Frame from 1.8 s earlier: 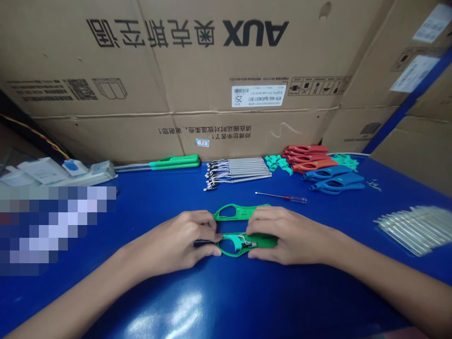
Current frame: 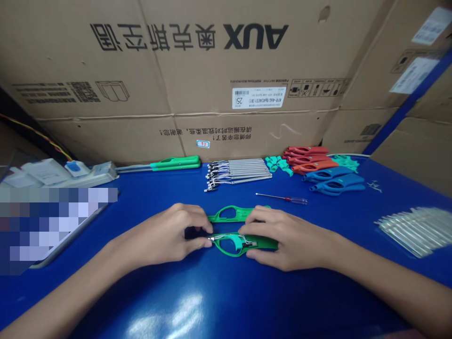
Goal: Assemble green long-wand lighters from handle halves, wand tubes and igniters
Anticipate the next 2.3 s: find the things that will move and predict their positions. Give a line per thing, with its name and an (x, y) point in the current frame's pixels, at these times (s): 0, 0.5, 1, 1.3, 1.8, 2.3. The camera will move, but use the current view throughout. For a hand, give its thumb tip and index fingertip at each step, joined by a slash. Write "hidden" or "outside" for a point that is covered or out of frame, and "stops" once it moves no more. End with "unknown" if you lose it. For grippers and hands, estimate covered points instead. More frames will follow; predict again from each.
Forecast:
green lighter handle half with trigger: (247, 244) (247, 244) (249, 233) stops
metal wand tube: (196, 239) (196, 241) (197, 233) stops
left hand: (213, 243)/(214, 238) (212, 246)/(212, 251) (211, 235)/(211, 239) (210, 231)/(211, 234) (210, 230)/(211, 234) (211, 231)/(215, 234)
right hand: (250, 256)/(240, 240) (250, 255)/(236, 244) (259, 215)/(249, 210) (261, 216)/(253, 207) (281, 195)/(273, 192) unknown

